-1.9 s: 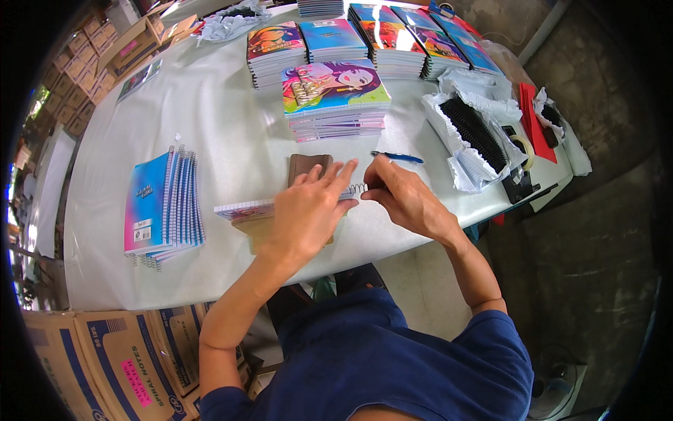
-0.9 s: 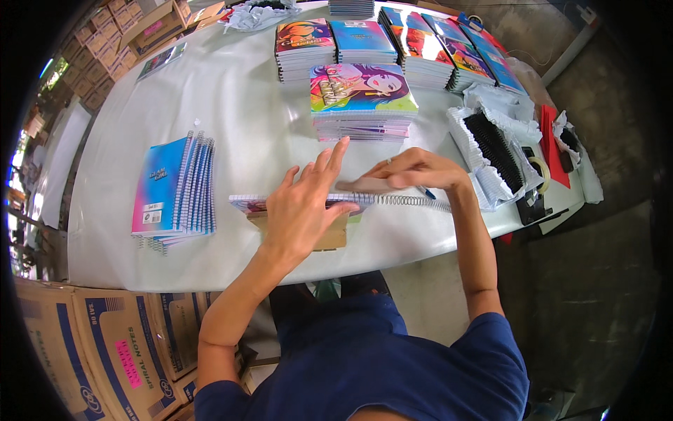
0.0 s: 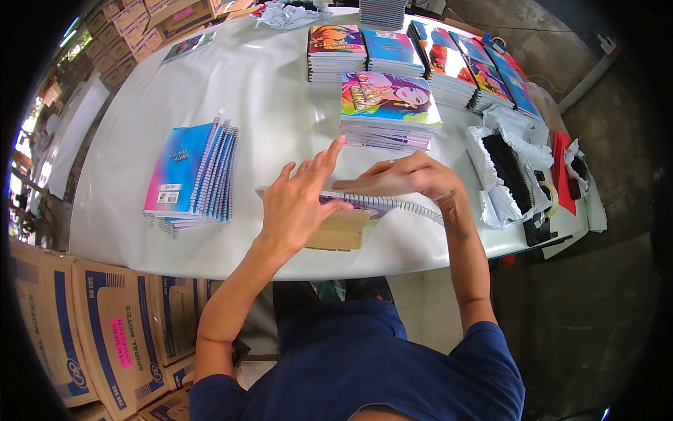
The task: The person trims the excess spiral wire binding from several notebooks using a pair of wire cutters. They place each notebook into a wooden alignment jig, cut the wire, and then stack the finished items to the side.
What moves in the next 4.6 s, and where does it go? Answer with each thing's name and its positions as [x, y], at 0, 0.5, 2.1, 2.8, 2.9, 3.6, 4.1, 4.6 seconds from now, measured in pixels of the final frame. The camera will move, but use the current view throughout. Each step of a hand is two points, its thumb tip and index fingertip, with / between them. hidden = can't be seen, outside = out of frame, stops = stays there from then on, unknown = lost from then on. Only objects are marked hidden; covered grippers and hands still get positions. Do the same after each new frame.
blue and pink illustrated notebook: [328, 202] [329, 202] [326, 198] [301, 185] [301, 186] [285, 177] [199, 112] [171, 160]
brown rubbing pad: [370, 184] [349, 182] [306, 167] [370, 176] stops
blue-handled wire cutters: [442, 194] [442, 194] [442, 194] [427, 185] [424, 189] [393, 209] [440, 176] [440, 176]
black spiral wire coil: [389, 203] [381, 196] [326, 185] [342, 195] [341, 193] [299, 161] [167, 93] hidden
left hand: [349, 209]/[344, 137] [332, 206]/[323, 135] [283, 191]/[262, 157] [331, 232]/[328, 192] [332, 227]/[326, 187] [265, 190]/[276, 152] [121, 163]/[136, 115] [139, 145]/[142, 137]
right hand: [394, 179]/[374, 178] [378, 173]/[358, 178] [316, 165]/[316, 166] [426, 197]/[431, 181] [423, 201]/[428, 185] [392, 214]/[384, 197] [309, 157]/[337, 93] [200, 175]/[182, 165]

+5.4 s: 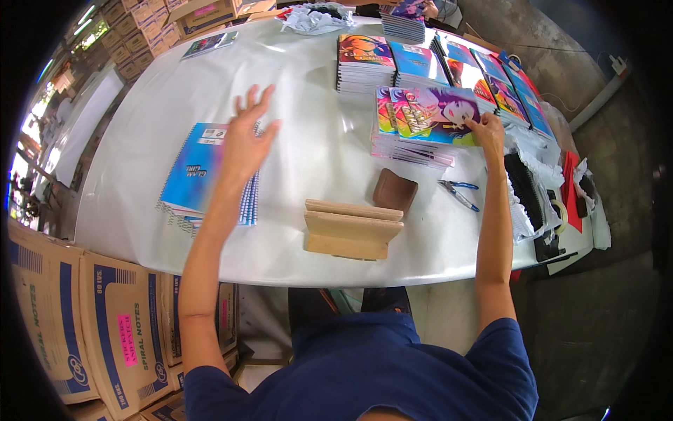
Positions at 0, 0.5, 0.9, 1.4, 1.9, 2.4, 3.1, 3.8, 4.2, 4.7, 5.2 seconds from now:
blue and pink illustrated notebook: [434, 115] [378, 186] [370, 194] [348, 207] [350, 206] [350, 206] [342, 212] [337, 216] [342, 214] stops
brown rubbing pad: [394, 193] [394, 193] [394, 193] [394, 193] [394, 193] [394, 193] [394, 193] [389, 185] [426, 201] [412, 202] [395, 198]
black spiral wire coil: hidden hidden hidden hidden hidden hidden [433, 210] [430, 226] [442, 214] [428, 219] [425, 219]
left hand: [279, 125]/[271, 86] [320, 186]/[327, 178] [321, 201]/[312, 167] [287, 212]/[278, 168] [280, 206]/[245, 171] [265, 198]/[232, 164] [401, 213]/[408, 186] [411, 239]/[424, 196] [402, 222]/[410, 159] [389, 220]/[397, 153] [380, 220]/[380, 151]
right hand: [466, 120]/[478, 128] [412, 216]/[420, 195] [406, 231]/[409, 205] [403, 239]/[407, 205] [510, 162]/[510, 153] [518, 157]/[516, 151] [419, 217]/[420, 207] [391, 210]/[388, 190] [449, 196]/[423, 186] [448, 201]/[414, 193] [418, 193]/[395, 191]

